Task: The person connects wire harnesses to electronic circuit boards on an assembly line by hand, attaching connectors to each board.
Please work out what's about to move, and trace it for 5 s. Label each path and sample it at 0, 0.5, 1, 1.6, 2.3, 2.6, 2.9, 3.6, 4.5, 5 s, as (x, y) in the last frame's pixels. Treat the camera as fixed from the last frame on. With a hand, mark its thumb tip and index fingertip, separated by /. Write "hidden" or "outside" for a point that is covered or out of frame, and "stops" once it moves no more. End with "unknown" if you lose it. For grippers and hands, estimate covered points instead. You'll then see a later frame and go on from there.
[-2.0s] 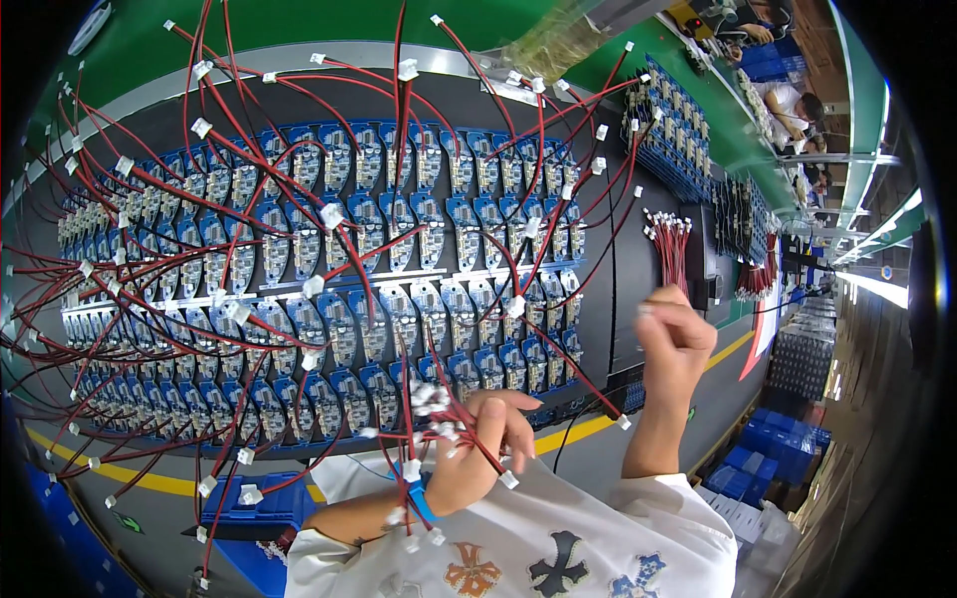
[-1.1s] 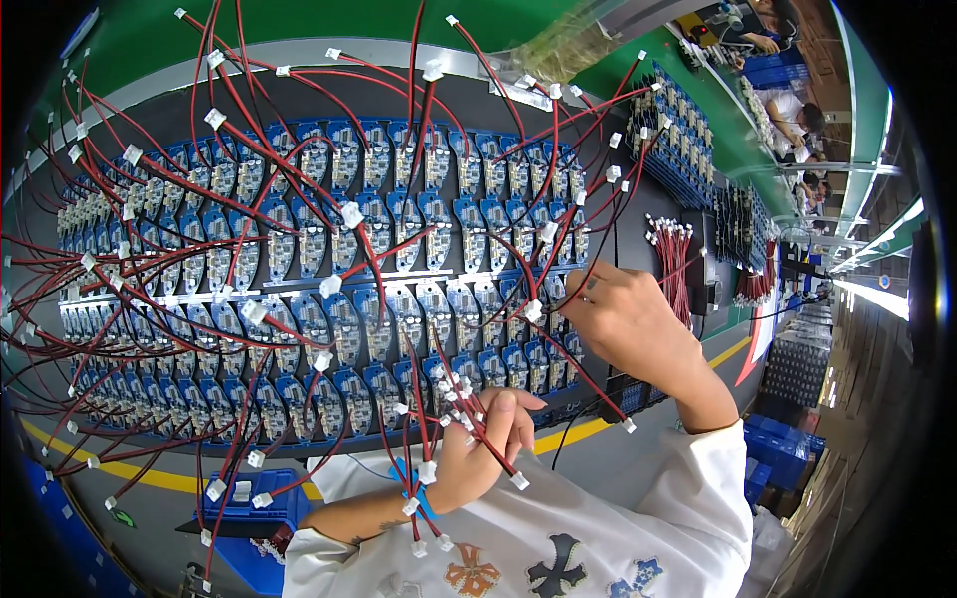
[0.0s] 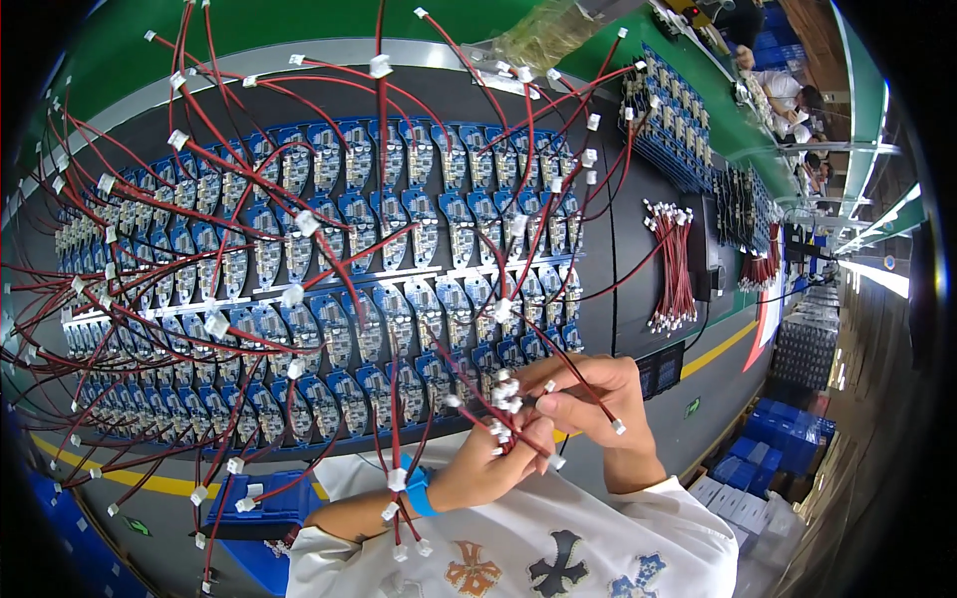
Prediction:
bundle of red and black wire harnesses: (504, 404) (475, 418) (478, 398) (480, 406) (489, 418) (493, 417) (499, 423) (421, 492) (427, 469) (442, 460)
red and black wire harness: (541, 392) (637, 309) (629, 364) (616, 335) (596, 279) (604, 254) (585, 260) stops
red and black wire harness: hidden hidden hidden hidden hidden hidden hidden (546, 442) (504, 382) (485, 391)
left hand: (543, 429)/(556, 435) (513, 409)/(543, 414) (544, 410)/(545, 399) (543, 416)/(541, 405) (540, 421)/(539, 411) (541, 422)/(543, 414) (540, 436)/(547, 434) (469, 468)/(495, 439) (475, 451)/(479, 443) (481, 447)/(485, 441)
right hand: (544, 404)/(540, 394) (608, 310)/(608, 299) (589, 416)/(573, 403) (599, 334)/(598, 323) (600, 308)/(596, 292) (599, 306)/(595, 296) (594, 358)/(590, 344) (555, 431)/(553, 423) (508, 402)/(494, 393) (507, 408)/(505, 403)

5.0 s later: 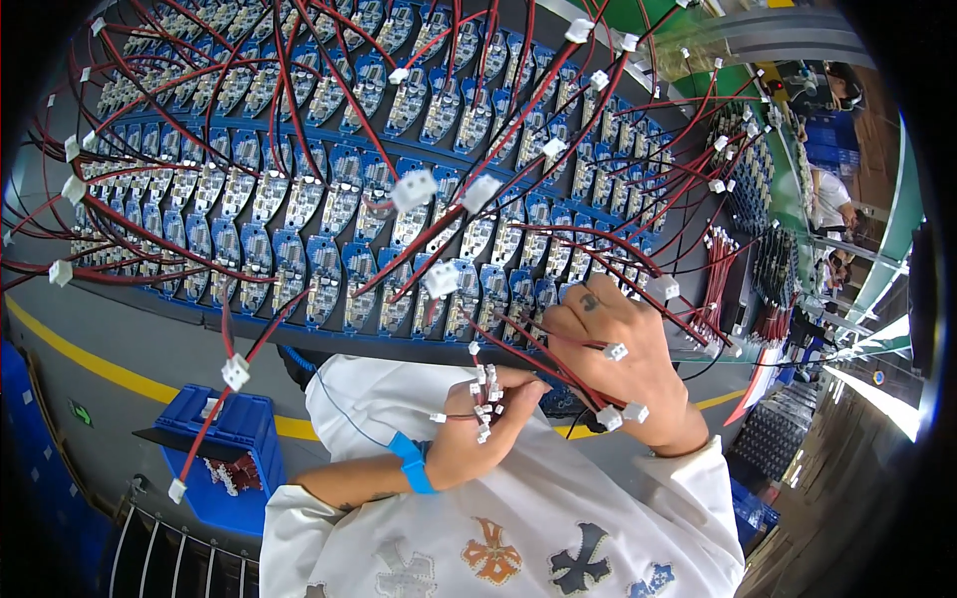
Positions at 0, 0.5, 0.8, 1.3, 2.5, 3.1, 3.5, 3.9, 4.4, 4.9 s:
bundle of red and black wire harnesses: (486, 398) (512, 416) (483, 435) (495, 400) (497, 381) (506, 385) (553, 414) (559, 443) (531, 405) (535, 386)
red and black wire harness: (576, 321) (602, 320) (602, 320) (602, 320) hidden hidden hidden hidden hidden hidden
red and black wire harness: hidden (549, 388) (627, 379) (602, 383) (613, 317) (610, 305) hidden hidden hidden hidden
red and black wire harness: hidden hidden hidden hidden hidden hidden hidden (635, 397) (652, 404) (637, 403)
left hand: (534, 391)/(537, 387) (552, 431)/(554, 423) (530, 412)/(550, 417) (534, 410)/(550, 390) (551, 387)/(550, 380) (557, 388)/(556, 381) (580, 431)/(584, 415) (572, 453)/(603, 416) (522, 386)/(549, 397) (572, 396)/(572, 392)
right hand: (583, 350)/(585, 342) (553, 393)/(549, 371) (642, 397)/(632, 386) (597, 394)/(588, 379) (592, 350)/(590, 334) (597, 353)/(594, 342) (586, 414)/(594, 368) (669, 384)/(641, 378) (748, 386)/(739, 377) (586, 410)/(601, 391)

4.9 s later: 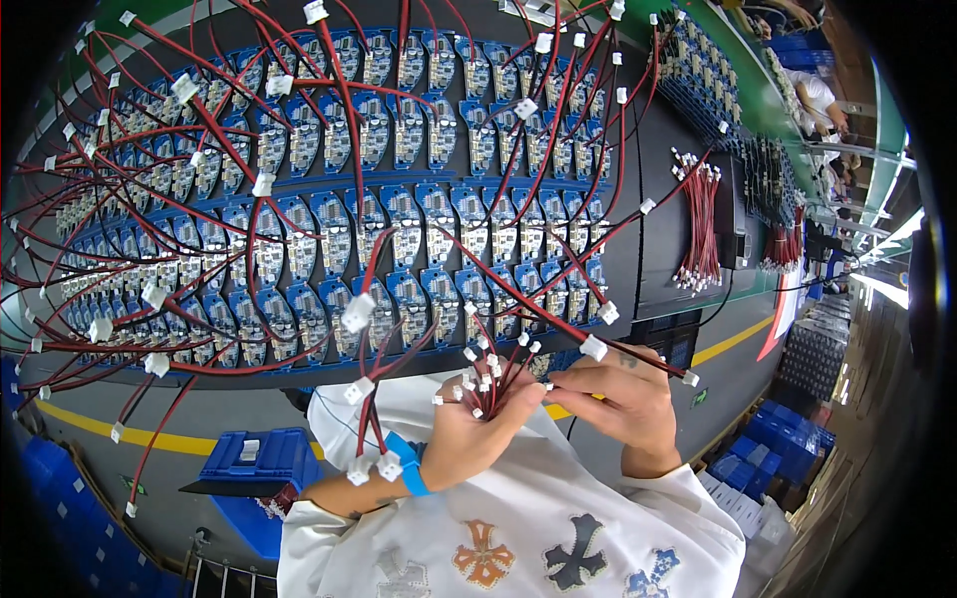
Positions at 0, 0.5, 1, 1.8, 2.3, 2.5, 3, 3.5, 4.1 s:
bundle of red and black wire harnesses: (490, 383) (467, 382) (453, 386) (506, 419) (477, 400) (484, 386) (495, 380) (490, 387) (491, 397)
red and black wire harness: (591, 392) (627, 320) (599, 302) (630, 294) stops
red and black wire harness: hidden hidden hidden (540, 402) (616, 334) (604, 340) (585, 383) (614, 305) (607, 294)
left hand: (533, 386)/(534, 382) (503, 380)/(518, 382) (488, 371)/(508, 387) (532, 405)/(547, 399) (514, 383)/(537, 386) (515, 379)/(537, 382) (538, 384)/(533, 375) (522, 385)/(525, 379) (520, 394)/(529, 389)
right hand: (554, 398)/(563, 377) (575, 336)/(572, 314) (569, 337)/(569, 320) (547, 412)/(545, 392) (591, 329)/(591, 320) (587, 336)/(587, 326) (571, 381)/(571, 370) (590, 333)/(582, 309) (589, 322)/(589, 319)

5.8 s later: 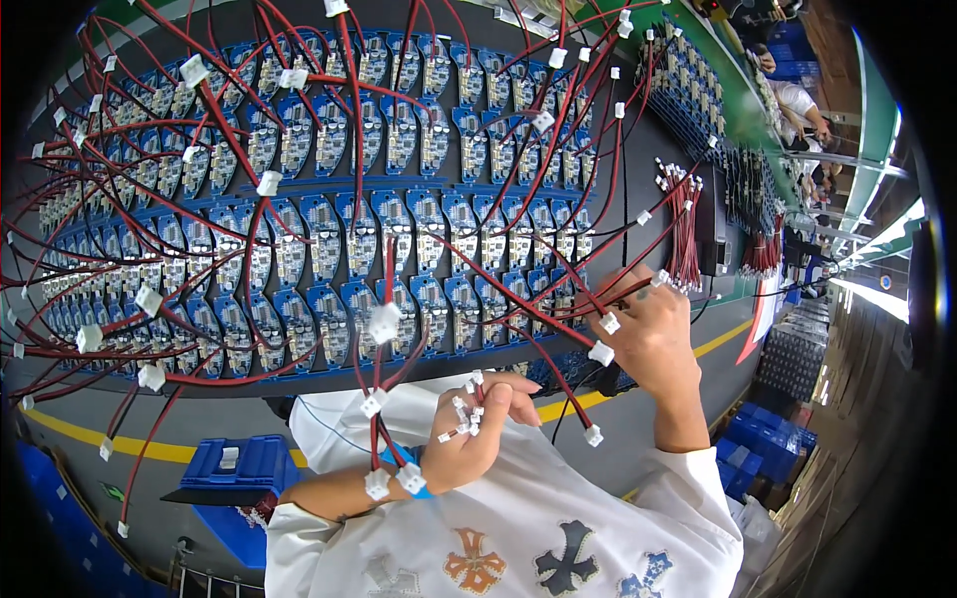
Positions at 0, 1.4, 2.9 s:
bundle of red and black wire harnesses: (467, 410) (502, 410) (464, 410)
red and black wire harness: (643, 302) (660, 311) (661, 304)
left hand: (504, 387)/(528, 396) (529, 408)/(539, 411) (509, 391)/(531, 393)
right hand: (608, 318)/(600, 306) (599, 371)/(595, 351) (617, 319)/(617, 311)

